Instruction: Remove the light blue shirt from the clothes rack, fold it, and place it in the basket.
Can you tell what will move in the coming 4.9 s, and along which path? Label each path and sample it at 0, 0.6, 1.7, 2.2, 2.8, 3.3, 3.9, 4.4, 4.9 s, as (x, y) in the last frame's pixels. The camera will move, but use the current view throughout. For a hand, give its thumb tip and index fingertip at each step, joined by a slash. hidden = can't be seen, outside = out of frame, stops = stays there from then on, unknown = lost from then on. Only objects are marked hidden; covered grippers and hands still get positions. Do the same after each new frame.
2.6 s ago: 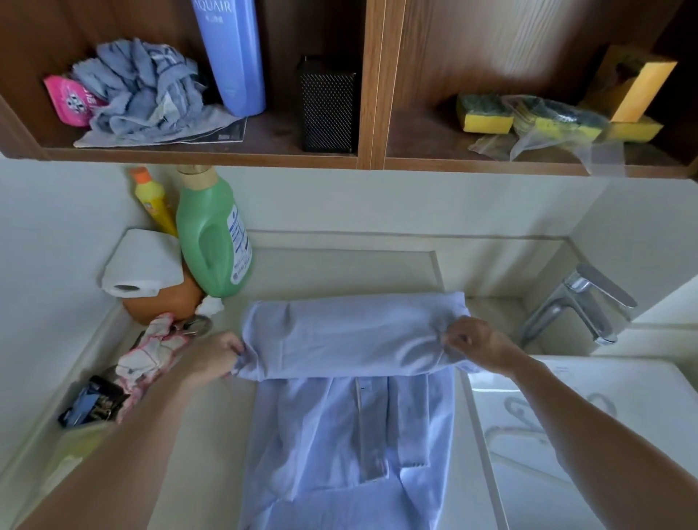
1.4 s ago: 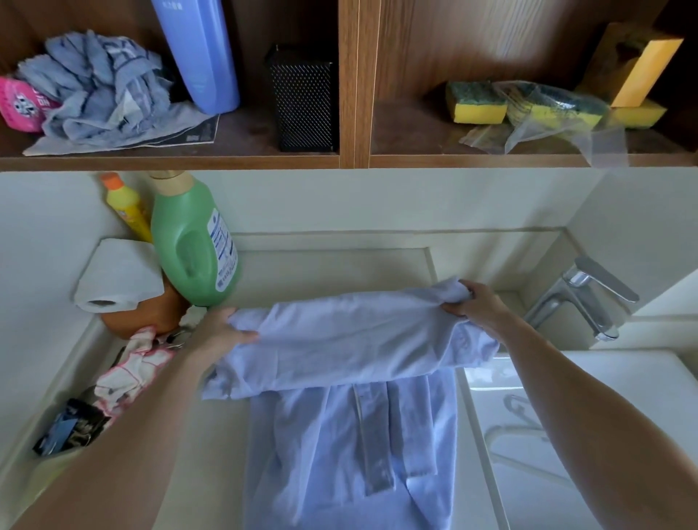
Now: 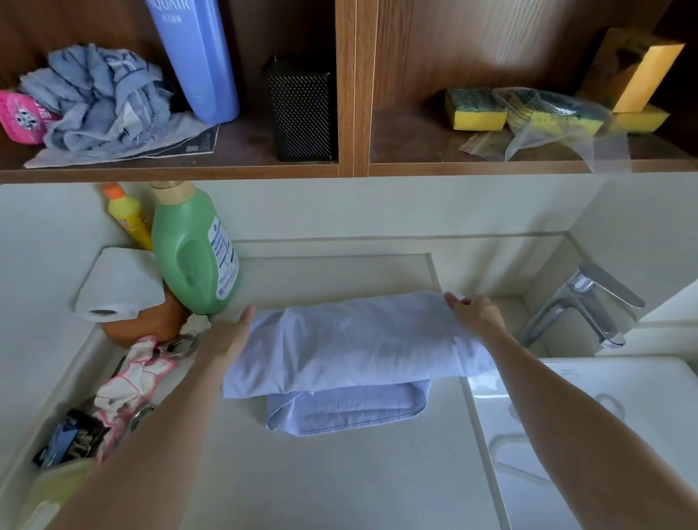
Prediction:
light blue shirt: (354, 355) (355, 358) (357, 377) (383, 407) (382, 421) (393, 418) outside outside hidden
left hand: (253, 306)/(245, 331) (268, 314)/(255, 292) (332, 375)/(295, 344) (379, 380)/(347, 348) (361, 380)/(370, 343) (378, 381)/(390, 341) outside/(398, 500) outside outside
right hand: (447, 295)/(453, 314) (443, 289)/(445, 275) (384, 336)/(394, 302) (406, 387)/(438, 352) (417, 383)/(416, 348) (419, 388)/(430, 361) outside outside unknown

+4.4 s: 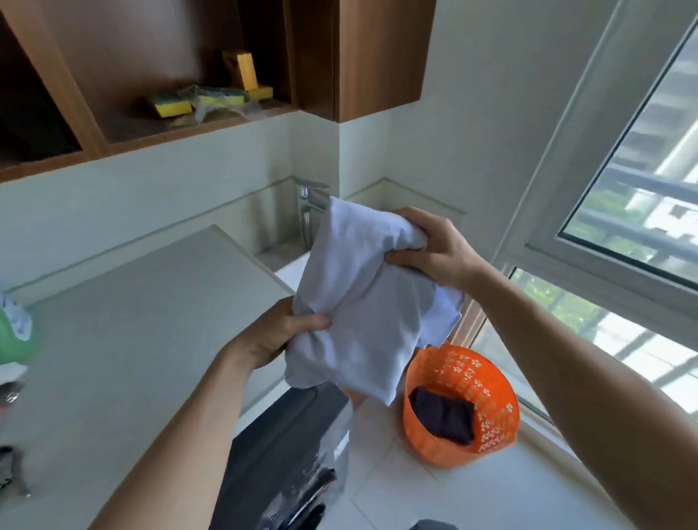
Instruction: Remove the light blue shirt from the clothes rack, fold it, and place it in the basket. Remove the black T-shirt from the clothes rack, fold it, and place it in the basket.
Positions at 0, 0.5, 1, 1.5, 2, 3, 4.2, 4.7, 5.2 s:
light blue shirt: (365, 301) (487, 270) (521, 286) (487, 363) (452, 402) (450, 409) stops
left hand: (332, 323)/(337, 306) (410, 240)/(440, 253) (497, 276)/(487, 276) (473, 346)/(460, 343) (438, 395)/(435, 390) (514, 337)/(519, 335) outside unknown
right hand: (389, 257)/(386, 226) (532, 251)/(541, 241) (554, 280)/(561, 275) (516, 367)/(523, 359) (475, 404)/(472, 398) (530, 338)/(524, 333) outside unknown

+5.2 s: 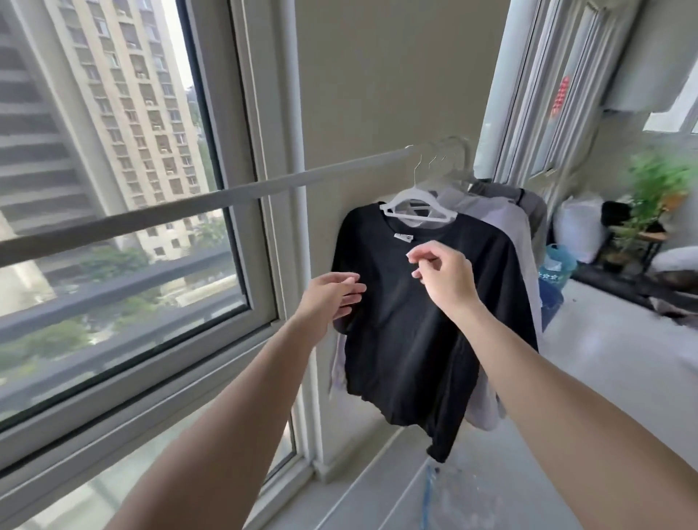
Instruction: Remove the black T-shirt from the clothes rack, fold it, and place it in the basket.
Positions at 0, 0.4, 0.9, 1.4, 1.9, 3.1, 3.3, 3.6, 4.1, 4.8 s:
black T-shirt: (420, 328) (420, 328) (422, 299) (336, 358) outside hidden hidden hidden hidden hidden
white hanger with metal hook: (416, 204) (407, 207) (377, 198) (231, 287) hidden hidden hidden hidden hidden hidden
left hand: (352, 279)/(360, 279) (382, 230)/(371, 228) (375, 202)/(352, 204) (199, 349)/(193, 339) unknown
right hand: (430, 267)/(410, 262) (422, 200)/(420, 190) (405, 178)/(407, 182) (264, 281)/(272, 288) unknown

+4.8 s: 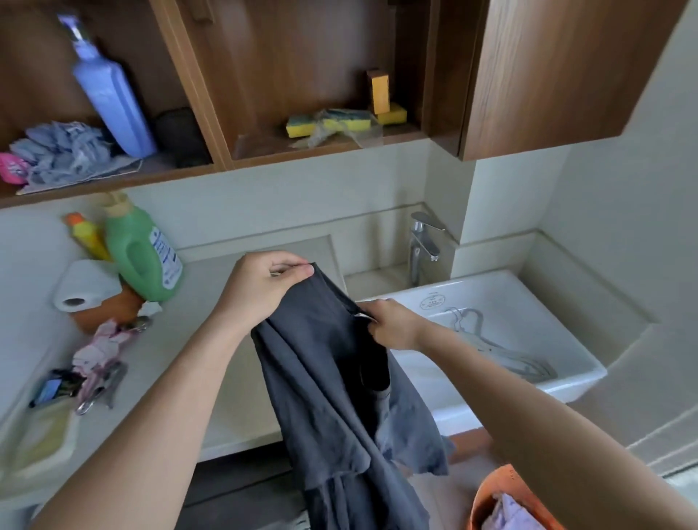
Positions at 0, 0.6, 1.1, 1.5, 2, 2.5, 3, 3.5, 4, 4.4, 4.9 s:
black T-shirt: (344, 404) outside (218, 380) (238, 315) (260, 322) (260, 322) (266, 332) (249, 296) (252, 327) (250, 342) (239, 366)
left hand: (311, 269)/(313, 266) outside (111, 294)/(124, 280) (156, 249)/(158, 237) (231, 303)/(227, 298) (229, 296)/(224, 289) (290, 295)/(288, 286) (295, 309)/(295, 291) (245, 283)/(250, 287) (245, 297)/(218, 288) (287, 358)/(279, 342)
right hand: (375, 326)/(358, 326) (321, 292)/(278, 293) (309, 253)/(287, 254) (285, 218)/(267, 218) (283, 280)/(293, 269) (285, 277)/(293, 264) (358, 278)/(381, 295) (293, 239)/(288, 228) (302, 302)/(305, 286) (300, 310)/(299, 283) (289, 322)/(299, 299)

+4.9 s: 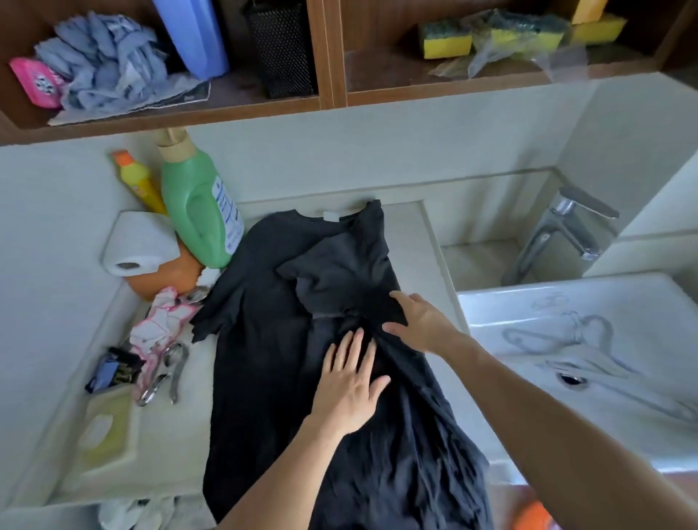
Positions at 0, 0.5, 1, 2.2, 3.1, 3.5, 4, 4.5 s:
black T-shirt: (322, 372) (321, 379) (314, 376) (314, 363) (327, 340) (323, 332) (320, 331) (333, 335)
left hand: (385, 373)/(367, 344) (404, 410)/(394, 368) (388, 397)/(382, 358) (393, 395)/(393, 365) (216, 319)/(208, 295) (226, 318)/(207, 297) (222, 236)/(225, 230) (272, 277)/(286, 250)
right hand: (385, 324)/(394, 291) (463, 430)/(460, 414) (425, 500)/(448, 488) (394, 447)/(403, 428) (315, 304)/(317, 290) (317, 275)/(316, 270) (290, 269)/(283, 275) (290, 284)/(296, 260)

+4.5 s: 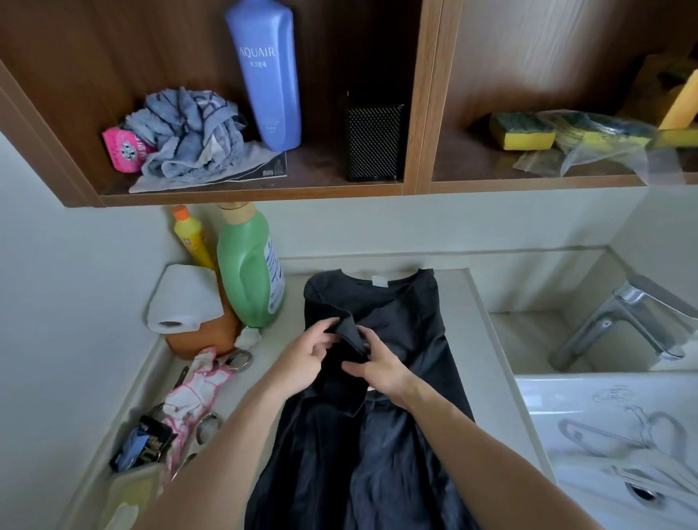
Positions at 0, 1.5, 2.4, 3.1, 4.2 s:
black T-shirt: (365, 404) (385, 415) (385, 415) (393, 396) (384, 402)
left hand: (322, 351)/(338, 321) (373, 371)/(362, 347) (327, 464)/(304, 423) outside outside
right hand: (343, 362)/(347, 333) (377, 343)/(379, 325) (361, 363)/(355, 347) outside/(307, 510) outside

